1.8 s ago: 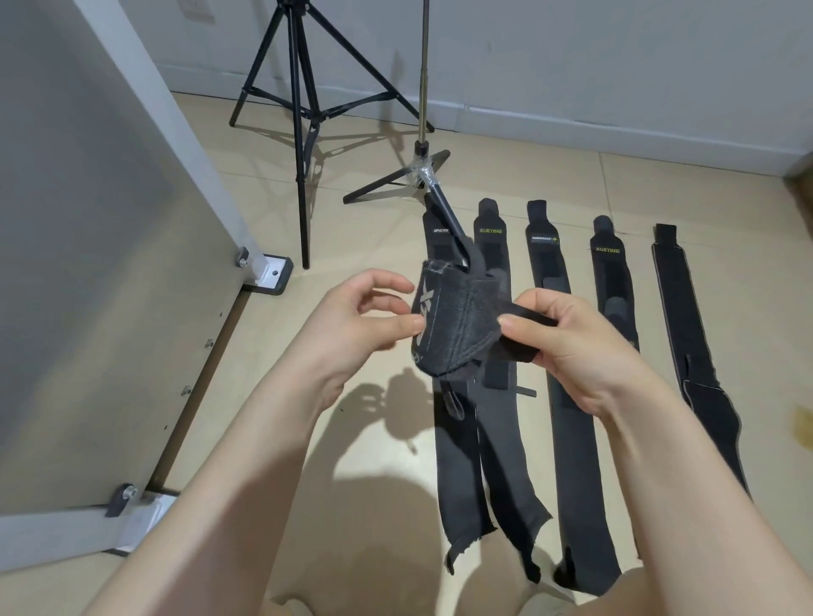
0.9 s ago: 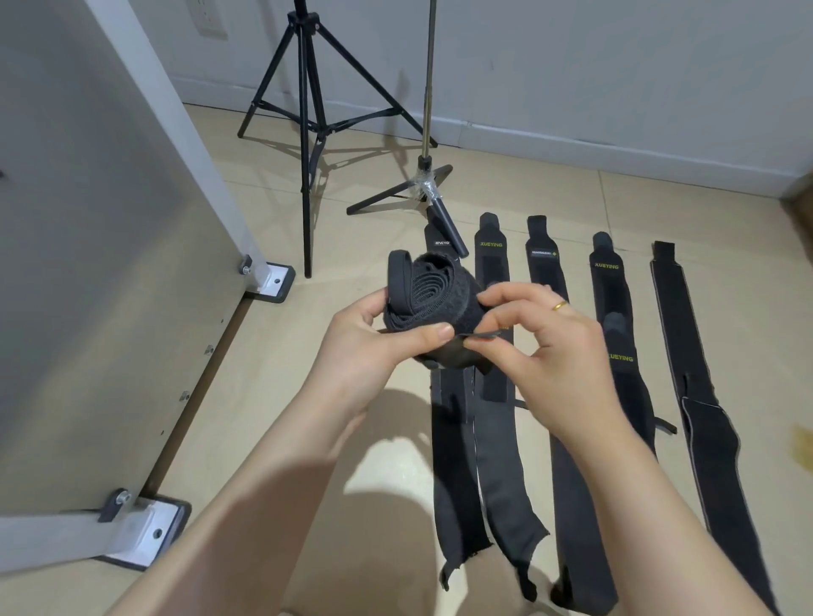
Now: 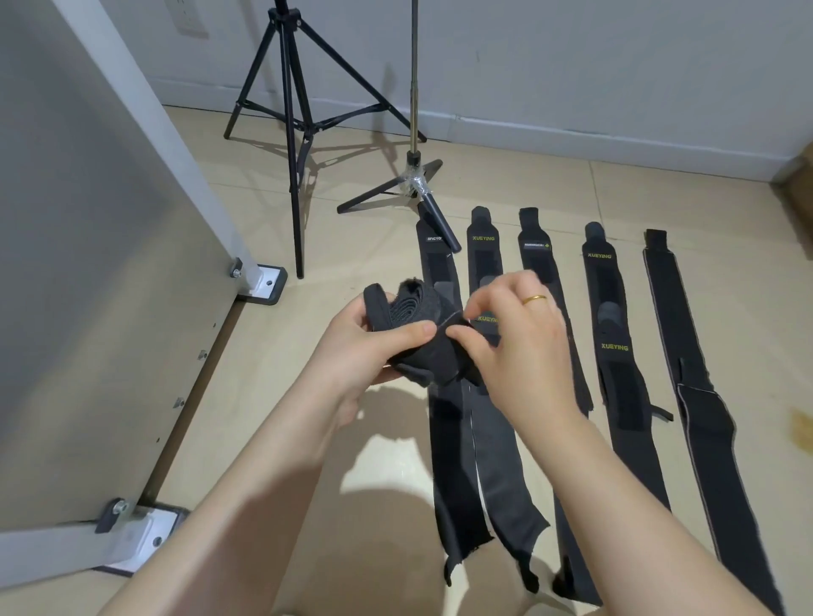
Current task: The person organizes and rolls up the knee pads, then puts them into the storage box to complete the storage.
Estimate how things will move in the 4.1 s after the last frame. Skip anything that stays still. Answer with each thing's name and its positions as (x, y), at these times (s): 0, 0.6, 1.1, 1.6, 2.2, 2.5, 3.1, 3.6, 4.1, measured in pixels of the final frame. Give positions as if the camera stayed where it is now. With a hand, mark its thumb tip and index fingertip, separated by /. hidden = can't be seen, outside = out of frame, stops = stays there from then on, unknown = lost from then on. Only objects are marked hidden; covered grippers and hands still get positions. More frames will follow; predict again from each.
rolled black XTEP knee wrap: (423, 328) (394, 311) (415, 301) (389, 299) (350, 383) (342, 383) (317, 386) stops
black ANCYO knee wrap pair: (447, 406) (447, 406) (447, 406) (447, 406) (447, 406) (447, 406) (451, 369) (447, 391) (441, 436)
left hand: (434, 325)/(419, 306) (402, 300)/(384, 291) (395, 280)/(390, 276) (397, 316)/(389, 296) (363, 398)/(341, 386) (346, 393)/(322, 378) (445, 373)/(445, 341) (429, 403)/(433, 384) (420, 437)/(422, 412)
right hand: (454, 323)/(469, 311) (405, 358)/(424, 286) (415, 309)/(418, 297) (403, 296)/(384, 302) (405, 400)/(404, 410) (431, 405)/(430, 416) (457, 360)/(465, 351) (449, 393)/(452, 389) (451, 430)/(467, 413)

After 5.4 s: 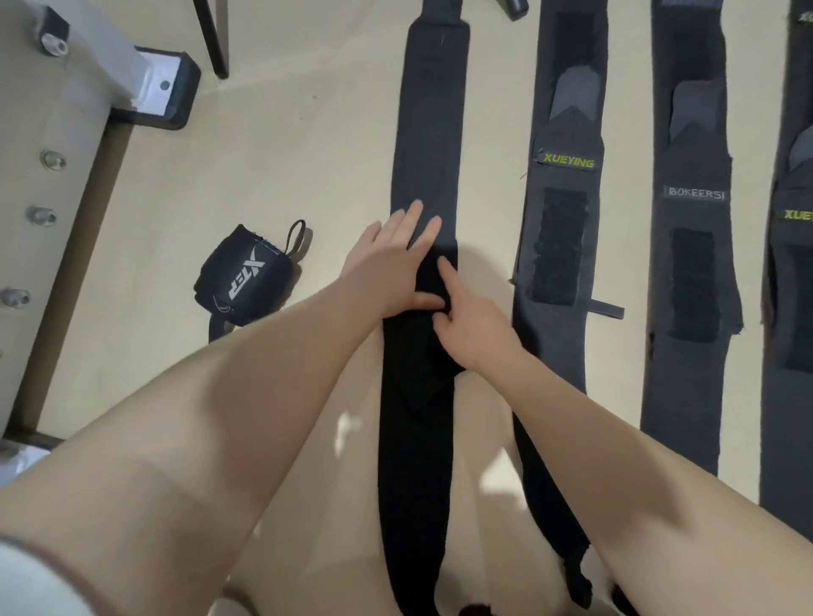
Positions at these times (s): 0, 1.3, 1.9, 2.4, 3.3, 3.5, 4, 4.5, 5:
black ANCYO knee wrap pair: (419, 324) (422, 383) (412, 396) (411, 389) (417, 388) (419, 405) (416, 377) (418, 408) (423, 384)
left hand: (446, 297)/(435, 211) (420, 505)/(409, 488) (425, 519)/(409, 507) (420, 497)/(410, 495) (416, 486)/(414, 478) (412, 479)/(409, 472) (387, 538)/(400, 516) (419, 502)/(415, 490) (403, 519)/(408, 502)
right hand: (436, 307)/(441, 250) (426, 508)/(420, 490) (426, 506)/(419, 494) (449, 529)/(452, 517) (444, 498)/(454, 498) (431, 478)/(436, 463) (457, 498)/(468, 496) (443, 469)/(446, 454) (455, 516)/(471, 500)

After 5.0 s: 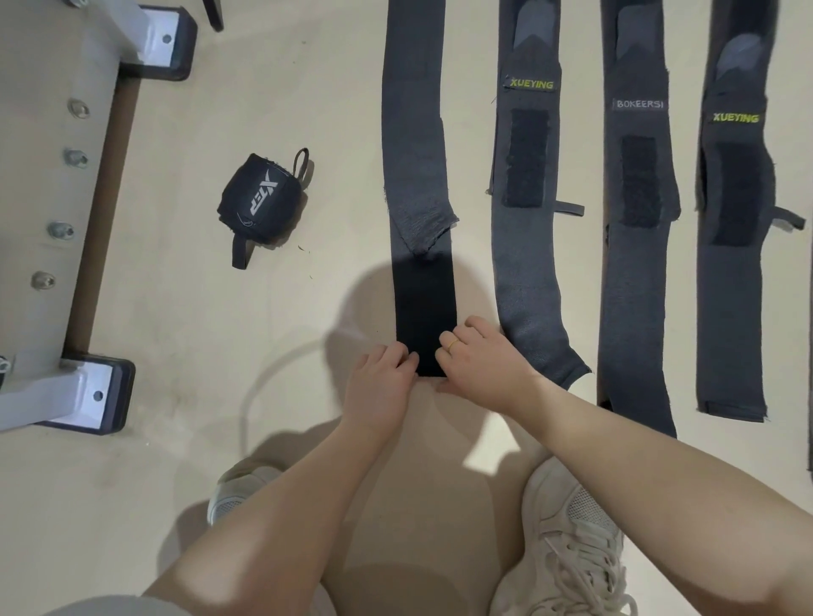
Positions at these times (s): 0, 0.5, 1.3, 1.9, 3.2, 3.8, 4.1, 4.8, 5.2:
black ANCYO knee wrap pair: (420, 216) (420, 211) (424, 212) (426, 214) (425, 192) (429, 195) (426, 195) (419, 187) (418, 179)
left hand: (412, 393)/(414, 383) (420, 345)/(412, 332) (420, 348)/(407, 357) (415, 350)/(409, 331) (424, 282)/(435, 281) (421, 315)/(426, 302) (419, 303)/(423, 284) (418, 299)/(414, 291) (415, 259)/(408, 256)
right hand: (454, 391)/(466, 374) (440, 327)/(451, 319) (456, 334)/(449, 324) (460, 337)/(459, 350) (463, 293)/(446, 283) (466, 333)/(466, 323) (464, 311)/(462, 316) (447, 289)/(442, 276) (445, 297)/(447, 291)

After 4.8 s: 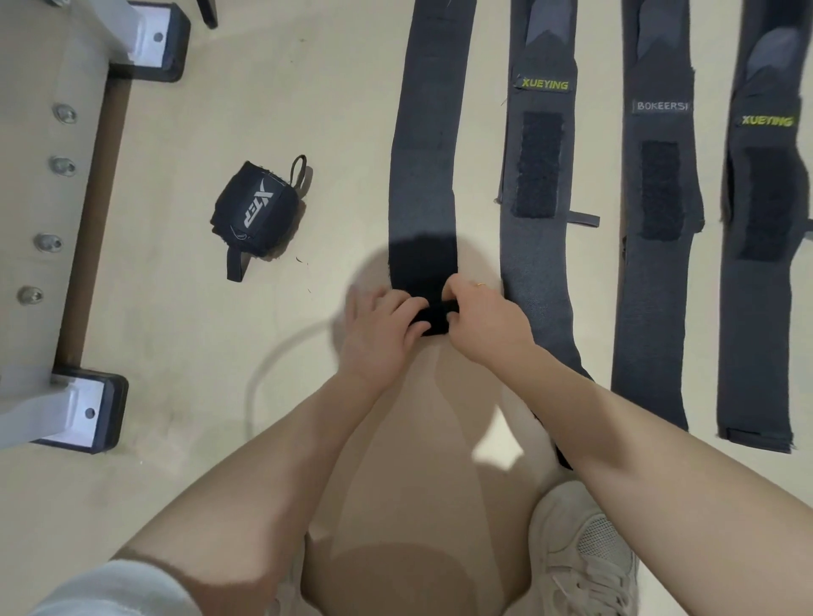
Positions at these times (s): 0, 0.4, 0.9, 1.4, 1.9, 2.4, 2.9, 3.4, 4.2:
black ANCYO knee wrap pair: (423, 197) (422, 189) (436, 202) (446, 218) (447, 218) (446, 223) (446, 207) (445, 254) hidden
left hand: (421, 315)/(417, 305) (419, 273)/(411, 269) (426, 321)/(410, 302) (415, 318)/(405, 303) (420, 293)/(413, 259) (420, 270)/(415, 260) (424, 225)/(398, 246) (428, 238)/(435, 239) unknown
right hand: (452, 306)/(447, 290) (450, 314)/(452, 307) (430, 315)/(435, 301) (420, 338)/(444, 334) (442, 274)/(455, 268) (439, 282)/(457, 254) (441, 244)/(452, 237) (447, 268)/(443, 264) unknown

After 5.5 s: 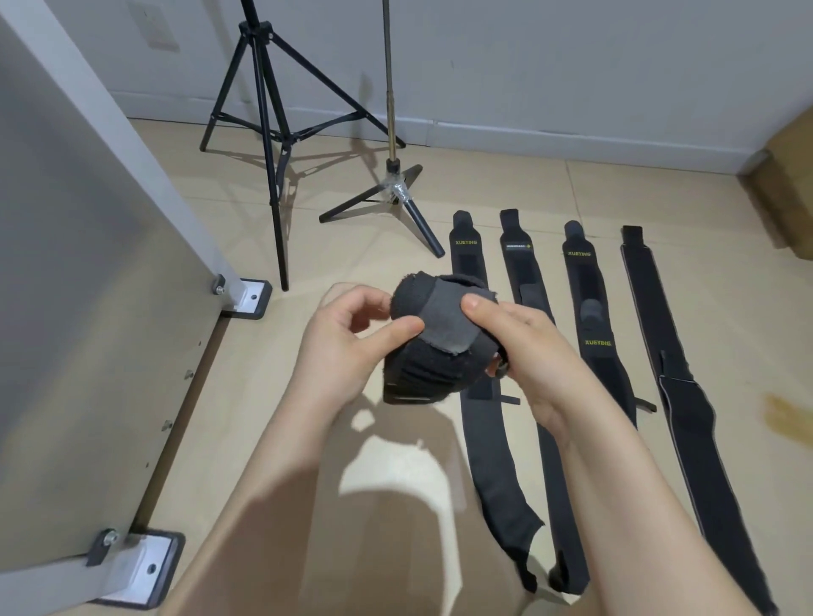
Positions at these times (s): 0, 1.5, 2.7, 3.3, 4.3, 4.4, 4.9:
black ANCYO knee wrap pair: (438, 338) (438, 348) (447, 344) (440, 338) (436, 317) stops
left hand: (424, 323)/(404, 313) (433, 338)/(417, 307) (433, 351)/(438, 289) (440, 350)/(416, 265) (416, 327)/(407, 278) (428, 345)/(417, 285) (412, 352)/(390, 262)
right hand: (456, 297)/(449, 330) (464, 285)/(445, 316) (457, 332)/(438, 299) (455, 286)/(438, 302) (445, 310)/(441, 293) (451, 300)/(438, 310) (449, 285)/(432, 326)

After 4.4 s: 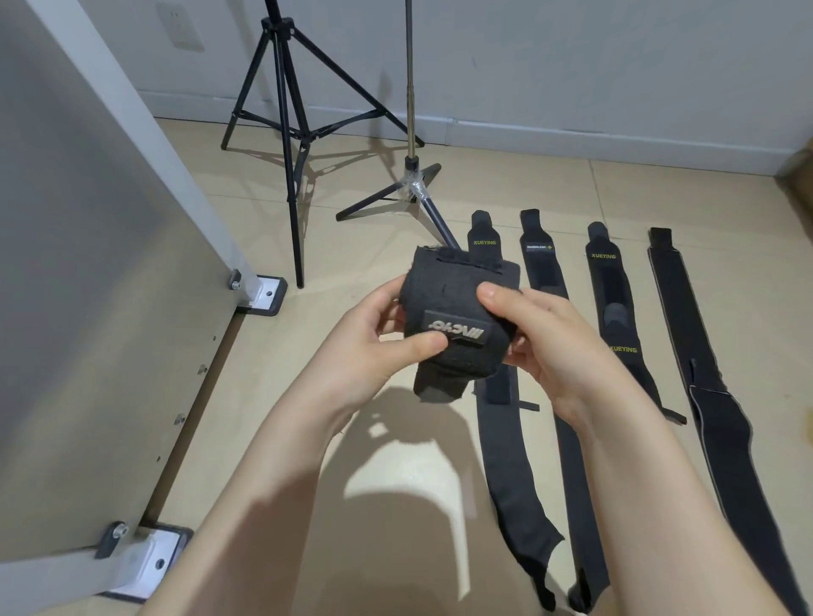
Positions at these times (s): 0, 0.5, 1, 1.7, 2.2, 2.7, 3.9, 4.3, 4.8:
black ANCYO knee wrap pair: (457, 318) (458, 315) (430, 297) (443, 312) (409, 313) (380, 310) (471, 325) (465, 329) (406, 368)
left hand: (448, 341)/(436, 279) (430, 348)/(409, 253) (410, 295)/(395, 255) (411, 301)/(431, 339) (420, 297)/(437, 303) (356, 290)/(379, 303) (443, 324)/(444, 315) (457, 344)/(441, 324) (379, 365)/(366, 353)
right hand: (474, 293)/(459, 304) (472, 277)/(452, 321) (458, 311)/(467, 297) (456, 328)/(449, 289) (411, 352)/(421, 282) (477, 339)/(482, 341) (461, 341)/(471, 297) (458, 328)/(465, 308) (399, 364)/(409, 369)

